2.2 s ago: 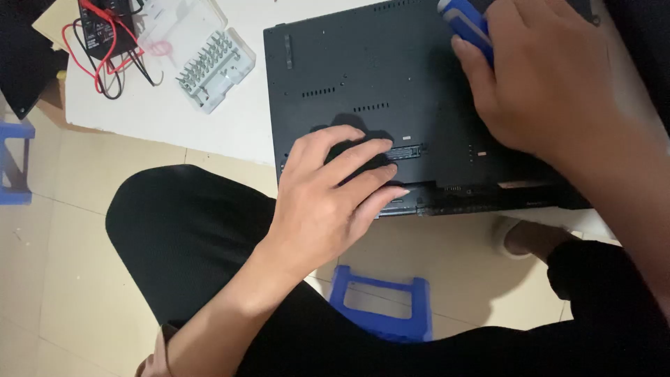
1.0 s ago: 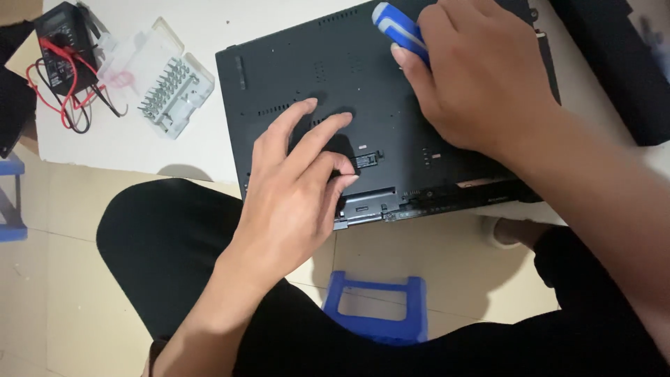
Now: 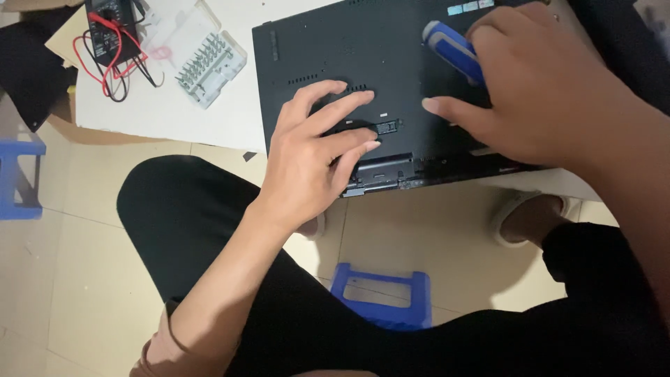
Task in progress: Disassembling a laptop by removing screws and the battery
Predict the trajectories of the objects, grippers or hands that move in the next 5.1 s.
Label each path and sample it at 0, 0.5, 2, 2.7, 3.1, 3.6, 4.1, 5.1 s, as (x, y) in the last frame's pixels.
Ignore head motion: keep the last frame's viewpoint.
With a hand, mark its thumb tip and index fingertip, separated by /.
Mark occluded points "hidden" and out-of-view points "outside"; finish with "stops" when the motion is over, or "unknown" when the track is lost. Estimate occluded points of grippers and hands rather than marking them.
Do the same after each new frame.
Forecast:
black laptop: (415, 92) (415, 92) (412, 75) (417, 81) (418, 80) (413, 79) (417, 65) (411, 71)
blue and grey screwdriver: (465, 60) (521, 104) (529, 124) (528, 132) (530, 134) (531, 133) (523, 115) (537, 77)
left hand: (366, 134)/(373, 142) (372, 137)/(366, 139) (253, 58)/(266, 71) (261, 73)/(262, 83) (265, 79)/(264, 88) (263, 85)/(266, 94) (208, 41)/(214, 51) (438, 132)/(426, 141)
right hand: (433, 103)/(488, 73) (503, 189)/(543, 105) (453, 181)/(545, 136) (454, 184)/(549, 57) (456, 183)/(549, 59) (456, 181)/(547, 63) (463, 179)/(548, 57) (491, 179)/(549, 67)

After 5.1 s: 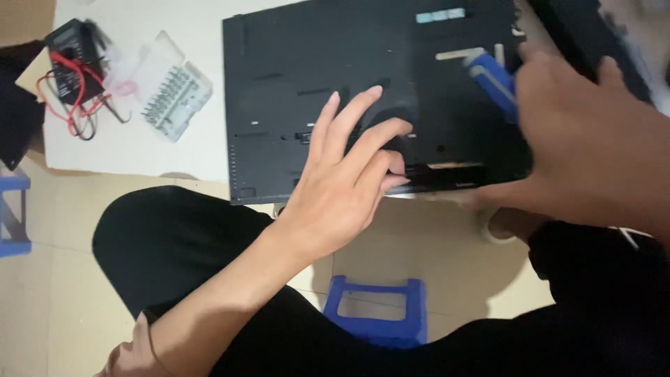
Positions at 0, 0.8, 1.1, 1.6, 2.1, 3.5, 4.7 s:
blue and grey screwdriver: (502, 94) (501, 95) (519, 94) (509, 95) (511, 104) (467, 157) (355, 135)
left hand: (402, 164)/(391, 173) (383, 192)/(381, 188) (348, 166)/(356, 175) (387, 193)/(385, 186) (410, 184)/(408, 183) (387, 200)/(379, 184) (151, 112)/(173, 142)
right hand: (467, 200)/(515, 83) (467, 196)/(505, 74) (463, 180)/(522, 79) (462, 182)/(519, 96) (460, 190)/(537, 130) (425, 212)/(451, 176) (313, 155)/(337, 136)

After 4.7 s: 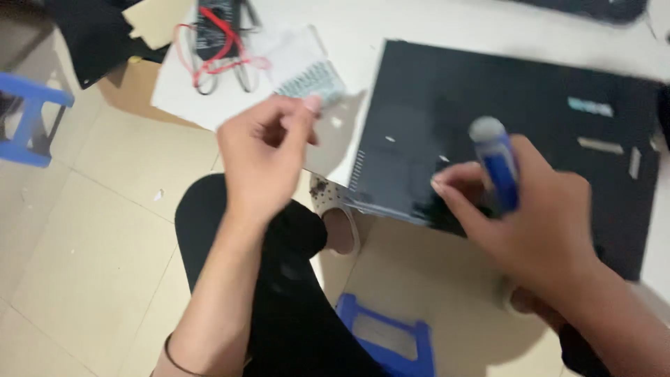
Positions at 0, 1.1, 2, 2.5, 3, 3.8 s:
blue and grey screwdriver: (504, 183) (303, 108) outside (278, 16) (301, 10) (567, 10)
tiny screw: hidden hidden hidden (277, 102) (277, 102) (412, 112)
left hand: (312, 99)/(316, 133) (254, 139)/(248, 112) (255, 133)/(247, 107) (261, 136)/(244, 123) (257, 130)/(245, 105) (379, 96)/(390, 97)
right hand: (445, 186)/(480, 176) (303, 118)/(309, 100) outside/(300, 19) outside/(289, 3) outside outside/(529, 39)

